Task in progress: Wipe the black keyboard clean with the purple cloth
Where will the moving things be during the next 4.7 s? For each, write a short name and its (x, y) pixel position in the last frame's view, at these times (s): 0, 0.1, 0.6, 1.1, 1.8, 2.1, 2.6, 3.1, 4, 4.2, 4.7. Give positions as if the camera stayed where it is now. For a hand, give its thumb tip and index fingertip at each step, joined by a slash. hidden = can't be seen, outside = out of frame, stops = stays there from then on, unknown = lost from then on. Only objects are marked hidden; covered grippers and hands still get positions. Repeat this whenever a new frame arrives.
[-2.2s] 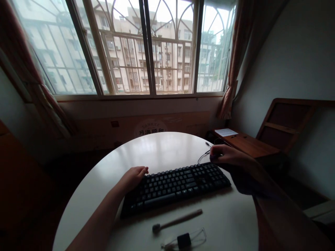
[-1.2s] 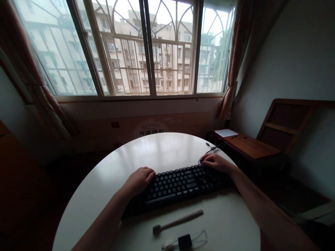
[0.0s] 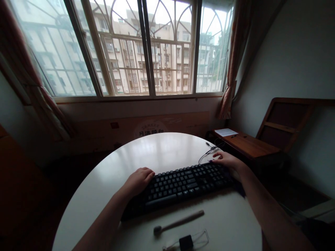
purple cloth: (232, 178) (232, 178) (227, 175) (221, 174) (213, 173) (211, 174) (211, 172) (209, 172) stops
right hand: (212, 161)/(214, 158) (213, 160)/(213, 156) (212, 156)/(209, 151) (215, 163)/(206, 152) (207, 166)/(202, 160) (206, 167)/(203, 156) (208, 169)/(200, 159) (205, 166)/(200, 160) (205, 168)/(198, 160) (206, 170)/(198, 161) (205, 169)/(198, 157)

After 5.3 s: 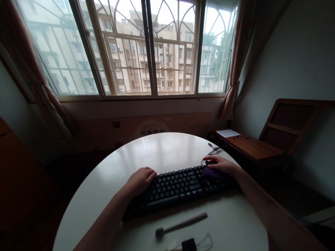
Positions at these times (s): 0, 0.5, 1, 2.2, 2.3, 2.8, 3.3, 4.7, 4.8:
right hand: (208, 167)/(203, 160) (216, 170)/(205, 161) (212, 168)/(204, 161) (211, 170)/(204, 161) (210, 169)/(204, 162) (208, 167)/(203, 161) (217, 170)/(207, 160) stops

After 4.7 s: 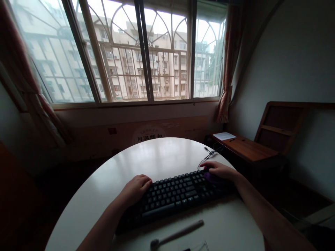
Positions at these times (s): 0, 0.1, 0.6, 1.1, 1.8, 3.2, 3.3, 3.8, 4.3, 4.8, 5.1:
purple cloth: (211, 177) (211, 177) (212, 177) (213, 178) (214, 176) (214, 176) (214, 176) (217, 175) (233, 179) (228, 179) (226, 177)
left hand: (152, 181)/(153, 185) (152, 181)/(153, 185) (152, 181)/(152, 186) (152, 181)/(153, 185) (152, 182)/(153, 185) (153, 181)/(153, 186) (153, 181)/(153, 186) (153, 181)/(153, 186) (149, 179)/(151, 182) (128, 169)/(131, 175) (128, 169)/(130, 174)
right hand: (212, 172)/(201, 167) (212, 174)/(200, 168) (212, 174)/(200, 166) (214, 175)/(201, 166) (212, 172)/(201, 166) (209, 172)/(202, 165) (211, 172)/(203, 164) (211, 166)/(210, 166) (219, 157)/(219, 154) (211, 170)/(212, 166) (214, 172)/(207, 161)

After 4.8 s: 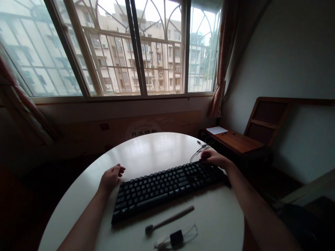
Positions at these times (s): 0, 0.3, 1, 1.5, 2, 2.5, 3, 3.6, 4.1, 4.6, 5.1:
purple cloth: (217, 169) (215, 168) (214, 170) (211, 167) (210, 168) (209, 166) (209, 166) (209, 167) (210, 166) (210, 166) (215, 170)
right hand: (202, 162)/(203, 158) (204, 164)/(199, 154) (202, 164)/(198, 159) (204, 165)/(196, 157) (203, 164)/(197, 157) (205, 165)/(197, 156) (202, 164)/(196, 157) (202, 165)/(195, 157) (204, 165)/(196, 157) stops

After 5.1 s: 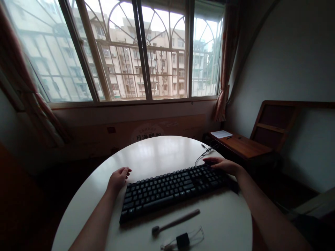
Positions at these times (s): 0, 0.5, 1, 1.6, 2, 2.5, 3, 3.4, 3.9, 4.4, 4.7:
purple cloth: (221, 174) (222, 174) (220, 174) (220, 173) (223, 175) (222, 174) (222, 175) (223, 174) (224, 175) (226, 176) (225, 179)
left hand: (129, 168)/(131, 172) (130, 168)/(131, 172) (130, 168)/(131, 172) (129, 168)/(131, 172) (130, 168)/(132, 172) (130, 168)/(131, 172) (131, 168)/(132, 173) (131, 169)/(132, 173) (132, 169)/(133, 173) (134, 174)/(134, 179) (132, 175)/(130, 183)
right hand: (212, 169)/(204, 160) (209, 166)/(203, 161) (210, 168)/(202, 160) (210, 167)/(202, 160) (212, 168)/(204, 160) (212, 167)/(205, 160) (212, 167)/(204, 158) (210, 165)/(204, 159) (212, 166)/(204, 158) (214, 167)/(206, 159) (210, 162)/(207, 159)

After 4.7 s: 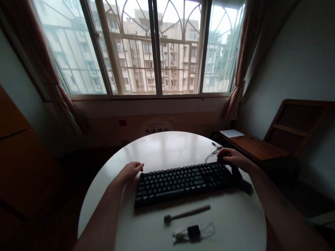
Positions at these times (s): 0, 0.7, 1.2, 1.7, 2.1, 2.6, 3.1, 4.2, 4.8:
purple cloth: (237, 177) (166, 200) (165, 199) (159, 195) (164, 203) (163, 203) (164, 205) (165, 207) (165, 212)
left hand: (144, 165)/(142, 172) (145, 173)/(139, 178) (142, 169)/(140, 174) (133, 160)/(134, 163) (133, 161)/(135, 164) (135, 162)/(137, 166) (140, 166)/(139, 169) (143, 176)/(141, 176) (143, 179)/(142, 178)
right hand: (221, 160)/(218, 156) (146, 182)/(142, 182) (149, 180)/(146, 181) (145, 164)/(141, 165) (142, 180)/(137, 179) (141, 179)/(140, 177) (142, 181)/(140, 183) (140, 191)/(138, 193) (138, 201)/(137, 204)

